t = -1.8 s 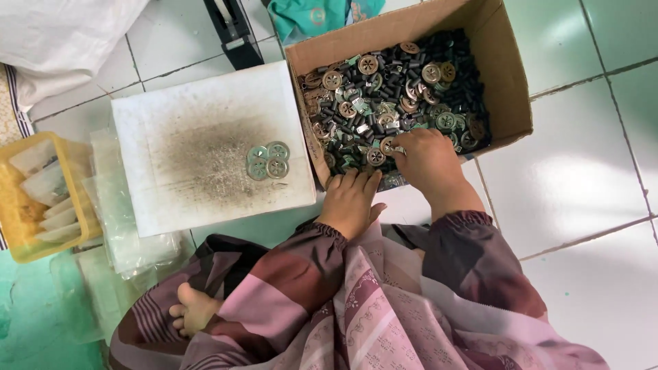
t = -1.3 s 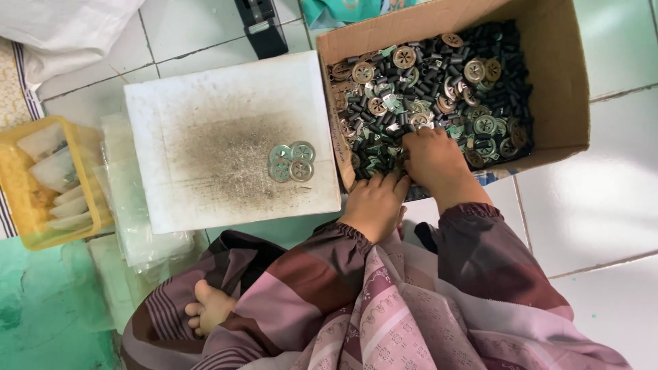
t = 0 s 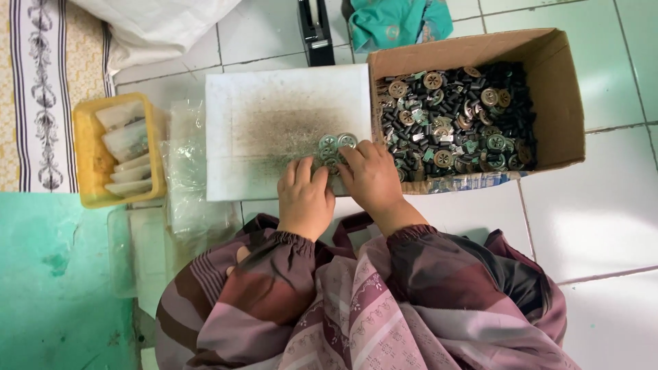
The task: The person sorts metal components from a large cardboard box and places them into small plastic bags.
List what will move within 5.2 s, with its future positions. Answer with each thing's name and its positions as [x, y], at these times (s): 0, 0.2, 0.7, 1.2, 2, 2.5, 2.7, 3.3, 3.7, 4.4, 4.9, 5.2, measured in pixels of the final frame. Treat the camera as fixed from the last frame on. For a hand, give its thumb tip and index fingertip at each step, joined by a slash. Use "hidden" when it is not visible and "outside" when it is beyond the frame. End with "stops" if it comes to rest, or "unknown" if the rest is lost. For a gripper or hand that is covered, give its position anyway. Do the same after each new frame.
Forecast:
round slotted metal disc: [443, 158] [443, 158] [441, 157] [408, 156] [345, 154] [349, 163] stops
round slotted metal disc: hidden hidden hidden hidden [439, 122] [438, 123] [437, 123] [436, 124] [335, 137] stops
left hand: [325, 187]/[323, 173] [383, 183]/[381, 171] [434, 194]/[427, 166] [427, 196]/[424, 165] [340, 162]/[334, 125] [424, 171]/[430, 140] [435, 201]/[436, 164] [421, 177]/[422, 160] [336, 129]/[329, 115] [414, 147]/[416, 131] [423, 136]/[430, 125] [416, 139]/[419, 133]
right hand: [339, 165]/[343, 151] [389, 179]/[385, 160] [444, 152]/[451, 146] [446, 153]/[443, 149] [354, 162]/[351, 149] [443, 129]/[444, 118] [437, 138]/[443, 124] [429, 127]/[427, 120] [348, 139]/[345, 128] [448, 121]/[446, 113] [437, 139]/[438, 130] [430, 138]/[432, 131]

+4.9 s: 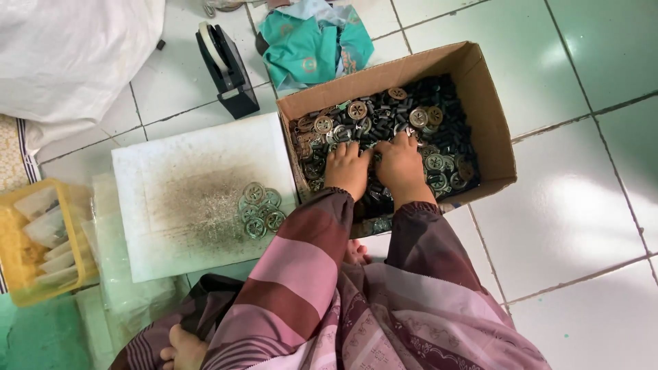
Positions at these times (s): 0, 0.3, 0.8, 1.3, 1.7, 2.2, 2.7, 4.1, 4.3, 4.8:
round slotted metal disc: hidden hidden [359, 162] [275, 188] [271, 180] stops
round slotted metal disc: hidden hidden hidden hidden hidden hidden [372, 159] [252, 173] stops
left hand: [362, 163]/[368, 150] [353, 170]/[356, 161] [342, 206]/[347, 188] [246, 218]/[248, 197] [265, 213]/[265, 196] [385, 216]/[370, 194] [369, 236]/[367, 216] [341, 215]/[338, 201] [373, 209]/[363, 187] [342, 240]/[339, 229]
right hand: [379, 162]/[379, 152] [369, 165]/[371, 155] [364, 173]/[363, 169] [280, 188]/[278, 178] [296, 171]/[296, 162] [375, 169]/[380, 157] [373, 169]/[373, 158] [376, 152]/[375, 146] [372, 163]/[376, 143] [369, 162]/[371, 160]

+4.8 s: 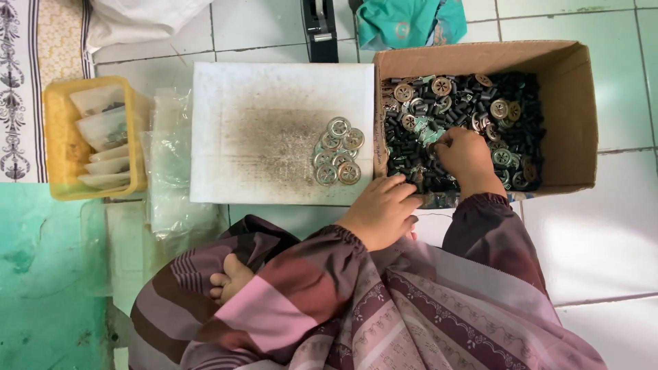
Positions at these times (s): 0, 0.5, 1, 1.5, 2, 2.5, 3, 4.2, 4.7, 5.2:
round slotted metal disc: [440, 146] [384, 139] [336, 155] [330, 152] [326, 156] stops
round slotted metal disc: hidden hidden hidden hidden hidden hidden [432, 156] [418, 150] [339, 155] [338, 174]
left hand: [421, 211]/[416, 201] [310, 159]/[311, 148] [314, 159]/[318, 151] [321, 169]/[330, 159] [427, 215]/[420, 186] [421, 226]/[425, 185] [424, 225]/[427, 186] [416, 168]/[411, 141] [331, 163]/[330, 152] [323, 277]/[323, 267]
right hand: [441, 148]/[441, 147] [383, 147]/[382, 130] [349, 147]/[347, 132] [436, 175]/[434, 157] [434, 158]/[435, 145] [434, 153]/[427, 144] [440, 155]/[434, 148] [428, 153]/[426, 145] [346, 162]/[346, 149] [326, 226]/[323, 213]

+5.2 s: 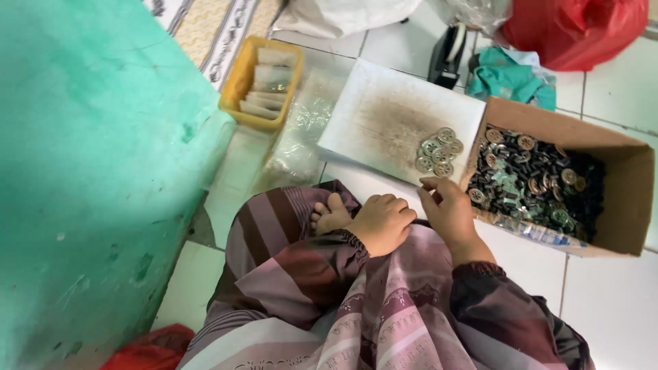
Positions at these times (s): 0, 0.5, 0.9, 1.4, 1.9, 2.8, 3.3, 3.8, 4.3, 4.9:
small clear plastic bag: hidden [286, 168] [277, 151] [290, 150] [277, 159] [377, 222] [424, 253] [435, 266] [451, 284] [446, 284]
left hand: [409, 224]/[411, 217] [263, 156]/[261, 148] [254, 138]/[261, 138] [271, 140]/[274, 139] [251, 149]/[256, 144] [380, 301]/[379, 295] [321, 309]/[336, 299] unknown
right hand: [421, 191]/[423, 180] [314, 184]/[309, 172] [277, 160]/[284, 141] [299, 165]/[300, 161] [291, 152]/[292, 148] [401, 302]/[412, 271] outside/[393, 329] [383, 369]/[383, 317] outside/[374, 327] [444, 317]/[456, 272]

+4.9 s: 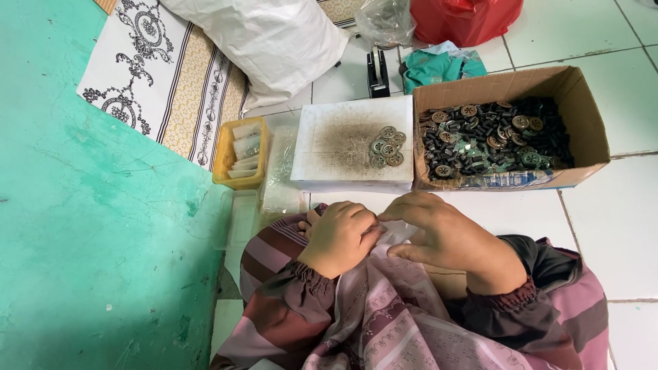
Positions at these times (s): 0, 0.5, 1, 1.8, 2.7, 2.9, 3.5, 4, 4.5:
round slotted metal disc: [394, 158] [394, 158] [394, 158] [394, 158] [394, 158] [394, 158] [386, 164] [389, 166] [342, 193]
round slotted metal disc: [389, 150] [389, 150] [389, 150] [389, 150] [389, 150] [389, 150] [389, 150] [381, 154] [371, 159]
small clear plastic bag: [391, 234] [389, 216] [385, 208] [367, 201] [359, 213] [363, 215] [360, 199] [353, 192] [350, 194]
left hand: [376, 228]/[371, 227] [370, 217]/[367, 204] [371, 199]/[371, 182] [345, 183]/[353, 181] [350, 211]/[362, 203] [348, 213]/[359, 206] [342, 197]/[354, 185] [331, 192]/[345, 180] [334, 188]/[349, 172]
right hand: [386, 257]/[383, 218] [398, 200]/[401, 198] [399, 187]/[399, 186] [385, 196]/[382, 193] [363, 221]/[363, 213] [365, 230]/[378, 217] [388, 162]/[391, 152] [389, 162]/[391, 155] [378, 160]/[375, 155]

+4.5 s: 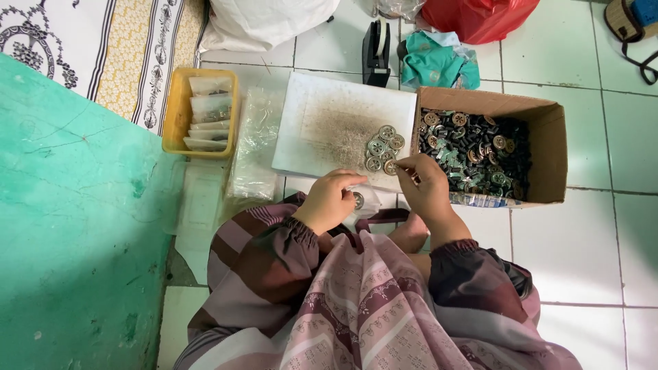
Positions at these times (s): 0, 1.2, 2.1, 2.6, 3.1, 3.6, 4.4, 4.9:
round slotted metal disc: [373, 163] [375, 161] [349, 210] hidden hidden hidden hidden hidden
small clear plastic bag: [364, 202] [356, 214] [349, 213] [360, 198] [357, 206] [355, 212] [362, 207] [343, 201]
left hand: [347, 192]/[365, 177] [342, 207]/[364, 189] [337, 203]/[352, 189] [341, 200]/[356, 184] [338, 206]/[354, 191] [343, 208]/[356, 193] [343, 206]/[358, 190] [320, 206]/[336, 184]
right hand: [398, 168]/[398, 165] [379, 166]/[385, 156] [358, 210]/[354, 205] [392, 159]/[393, 152] [376, 154]/[383, 145] [376, 189]/[381, 181] [398, 175]/[403, 170] [367, 203]/[366, 197]

